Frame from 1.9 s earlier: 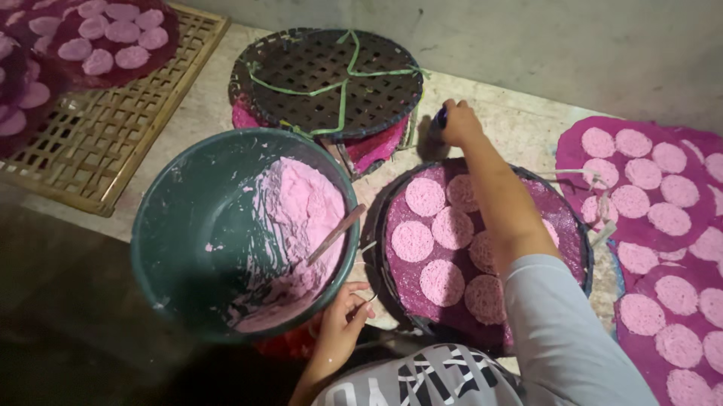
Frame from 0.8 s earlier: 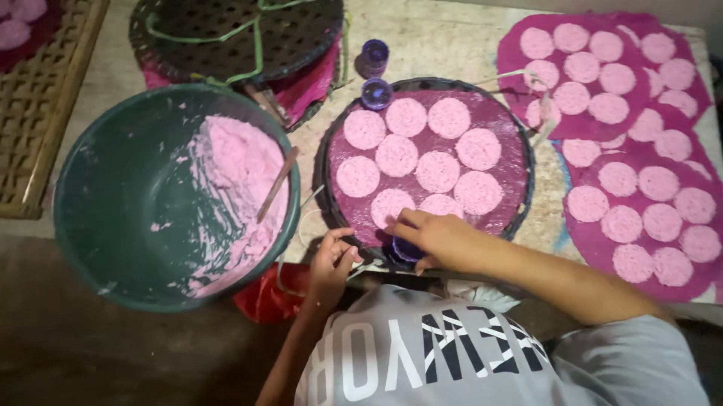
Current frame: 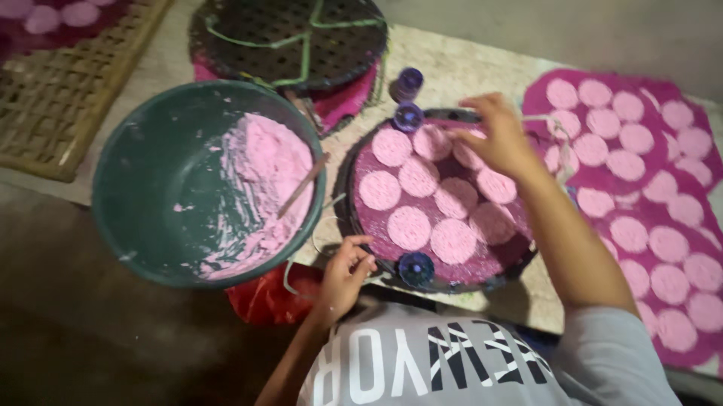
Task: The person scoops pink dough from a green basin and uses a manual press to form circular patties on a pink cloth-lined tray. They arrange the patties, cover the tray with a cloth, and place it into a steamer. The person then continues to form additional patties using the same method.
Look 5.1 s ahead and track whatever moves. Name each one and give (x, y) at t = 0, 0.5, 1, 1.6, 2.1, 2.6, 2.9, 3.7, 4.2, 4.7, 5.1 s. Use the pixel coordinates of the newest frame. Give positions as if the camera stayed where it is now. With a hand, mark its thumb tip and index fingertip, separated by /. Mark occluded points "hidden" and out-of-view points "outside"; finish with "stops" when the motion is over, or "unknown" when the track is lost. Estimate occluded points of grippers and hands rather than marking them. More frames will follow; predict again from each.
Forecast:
dark woven tray with light green straps: (294, 34) (302, 22) (319, 4) (470, 191) (456, 187) stops
magenta cloth with pink patties: (661, 276) (661, 276) (661, 276) (661, 276) (661, 276) (661, 276) outside outside outside (533, 188) (454, 189)
left hand: (371, 259)/(371, 241) (310, 275)/(309, 258) (345, 222)/(348, 205) (371, 225)/(362, 203) (360, 219)/(350, 203) (534, 266)/(534, 240) (619, 294)/(613, 286) (625, 276)/(619, 285) (709, 238)/(699, 245) (413, 184)/(416, 191) (376, 229)/(377, 239)
right hand: (458, 138)/(467, 107) (351, 43)/(353, 32) (405, 34)/(407, 26) (566, 246)/(573, 225) (548, 234)/(561, 214) (703, 285)/(710, 275) outside outside outside (608, 100)/(604, 106) (522, 114)/(524, 118)

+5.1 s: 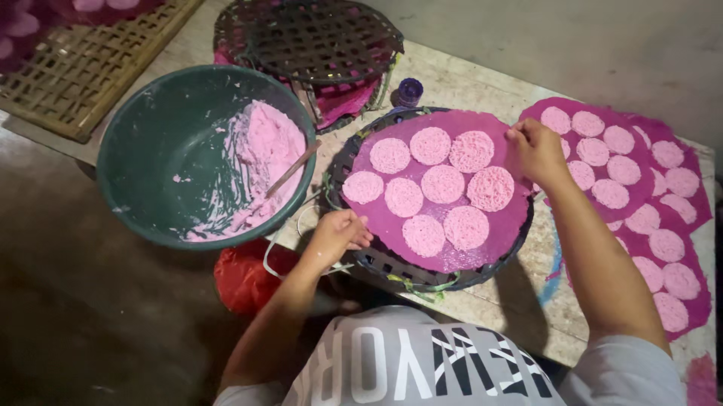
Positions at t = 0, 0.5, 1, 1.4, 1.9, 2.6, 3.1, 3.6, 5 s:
open-weave tray with dark blue rim: (322, 39) (322, 39) (322, 39) (322, 39) (322, 39) (322, 39) (322, 39) (341, 1) (461, 198)
small bright pink plastic cup: hidden hidden hidden (370, 118) (353, 148) (353, 148) (353, 148) (353, 148) hidden
small dark blue plastic cup: hidden hidden hidden (373, 107) (398, 212) (376, 246) (376, 246) (376, 246) hidden
small purple plastic cup: hidden hidden hidden hidden hidden (497, 142) (473, 134) (473, 134) hidden
left hand: (363, 219)/(363, 229) (332, 222)/(334, 214) (290, 238)/(298, 227) (317, 228)/(325, 219) (344, 236)/(350, 229) (374, 273)/(371, 221) (368, 266)/(361, 216) (285, 225)/(284, 204) (465, 186)/(473, 154)
right hand: (510, 132)/(512, 136) (447, 99)/(453, 91) (400, 81)/(414, 71) (372, 129)/(361, 97) (409, 231)/(379, 191) (485, 171)/(508, 132) (385, 74)/(387, 77) (394, 40)/(402, 33) (632, 217)/(657, 201)

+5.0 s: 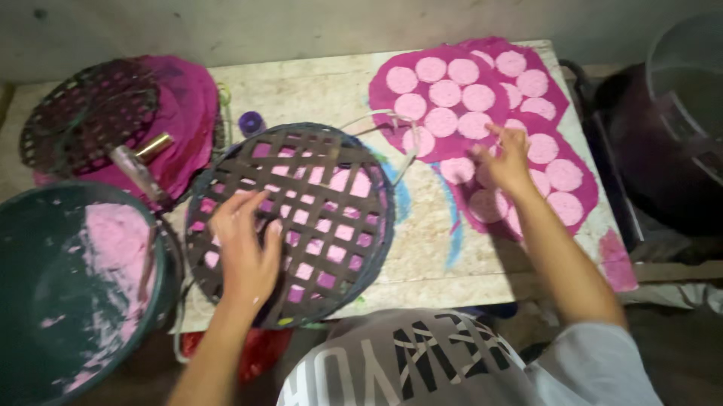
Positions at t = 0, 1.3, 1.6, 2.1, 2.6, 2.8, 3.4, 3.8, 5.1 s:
magenta cloth with pink patties: (441, 101) (455, 97) (482, 83) (487, 62) (253, 227) (270, 234) (266, 229) stops
small purple plastic cup: (251, 123) (251, 123) (251, 123) (251, 123) (251, 123) (251, 123) (251, 123) (224, 109) (219, 276)
left hand: (275, 227)/(263, 195) (401, 69)/(396, 52) (433, 37)/(439, 21) (357, 25)/(349, 2) (150, 292)/(125, 261) (182, 306)/(155, 279) (154, 342)/(133, 325) (137, 347)/(119, 334) (169, 336)/(165, 317)
right hand: (475, 152)/(489, 129) (529, 80)/(528, 80) (568, 50)/(567, 49) outside/(570, 6) (308, 161)/(310, 157) (321, 172)/(324, 167) (256, 143)/(260, 134) (213, 126)/(212, 97) (212, 304)/(157, 290)

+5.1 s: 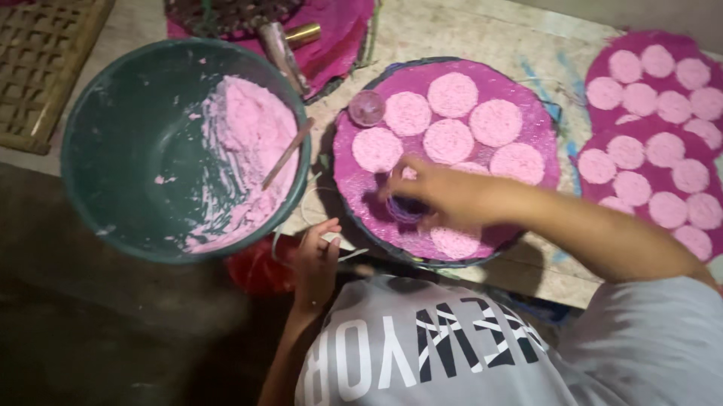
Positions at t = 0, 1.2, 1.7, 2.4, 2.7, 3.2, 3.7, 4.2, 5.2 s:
brown woven tray with thin green cord: (232, 11) outside outside (445, 153) (434, 163) (428, 168) (423, 151) (400, 147) (421, 174)
small magenta plastic cup: (404, 208) (406, 226) (406, 226) hidden hidden hidden hidden hidden hidden
small purple plastic cup: (411, 201) (525, 135) (525, 135) (525, 135) (525, 135) (525, 135) (525, 135) (540, 142) (537, 145)
left hand: (336, 240)/(334, 221) outside outside (342, 182)/(335, 149) (333, 208)/(323, 176) (338, 210)/(325, 182) (324, 216)/(323, 191) (304, 224)/(300, 193) (327, 214)/(315, 193)
right hand: (422, 228)/(374, 195) (621, 171)/(658, 140) (665, 188)/(697, 168) (594, 196)/(614, 165) (555, 205)/(568, 172) (535, 208)/(560, 174) (580, 164)/(591, 139) (516, 162)/(562, 113) (532, 208)/(541, 176)

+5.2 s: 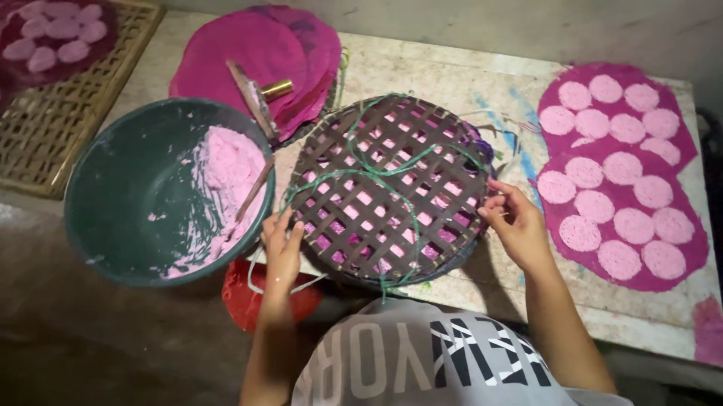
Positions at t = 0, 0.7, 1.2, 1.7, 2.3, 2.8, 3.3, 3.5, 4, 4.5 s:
brown woven tray with thin green cord: (390, 188) (335, 259) stops
magenta cloth with pink patties: (619, 217) (629, 208) (646, 207) (660, 204) (540, 147) (392, 181) (396, 175) (389, 174) stops
left hand: (302, 226)/(292, 208) (569, 191)/(580, 179) (572, 155)/(564, 147) (588, 143)/(584, 140) (408, 96)/(409, 80) (286, 188)/(289, 176) (279, 185)/(276, 179) (285, 175)/(279, 170) (295, 153)/(289, 148) (306, 138)/(296, 141)
right hand: (483, 210)/(488, 180) (715, 249)/outside outside outside (675, 98)/(676, 67) (490, 127)/(478, 110) (507, 143)/(509, 122) (450, 228)/(442, 219) (418, 268)/(406, 255) (419, 268)/(411, 257)

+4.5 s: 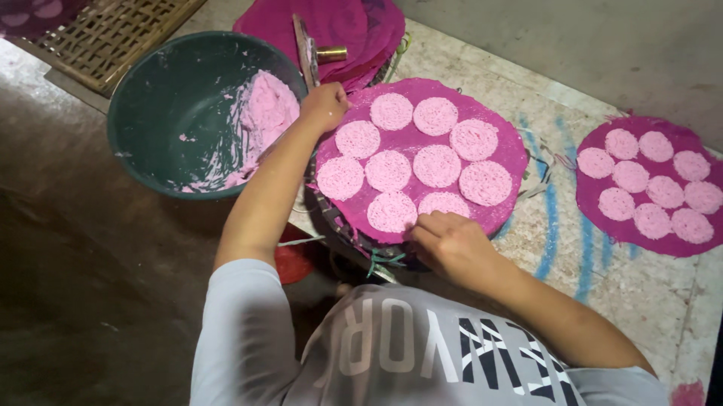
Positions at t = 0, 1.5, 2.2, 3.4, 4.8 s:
brown woven tray with thin green cord: (345, 231) (345, 231) (345, 231) (345, 231) (554, 360)
magenta cloth with pink patties: (418, 160) (428, 186) (428, 186) (428, 186) (661, 356)
dark round tray with white string handles: hidden (496, 117) (496, 117) (523, 117) outside
left hand: (352, 105)/(342, 105) (372, 99)/(376, 95) (371, 100)/(384, 95) (321, 172)/(331, 144) (624, 258)/(637, 227)
right hand: (418, 250)/(414, 236) (599, 118)/(594, 115) (632, 132)/(646, 145) (655, 149)/(637, 159) unknown

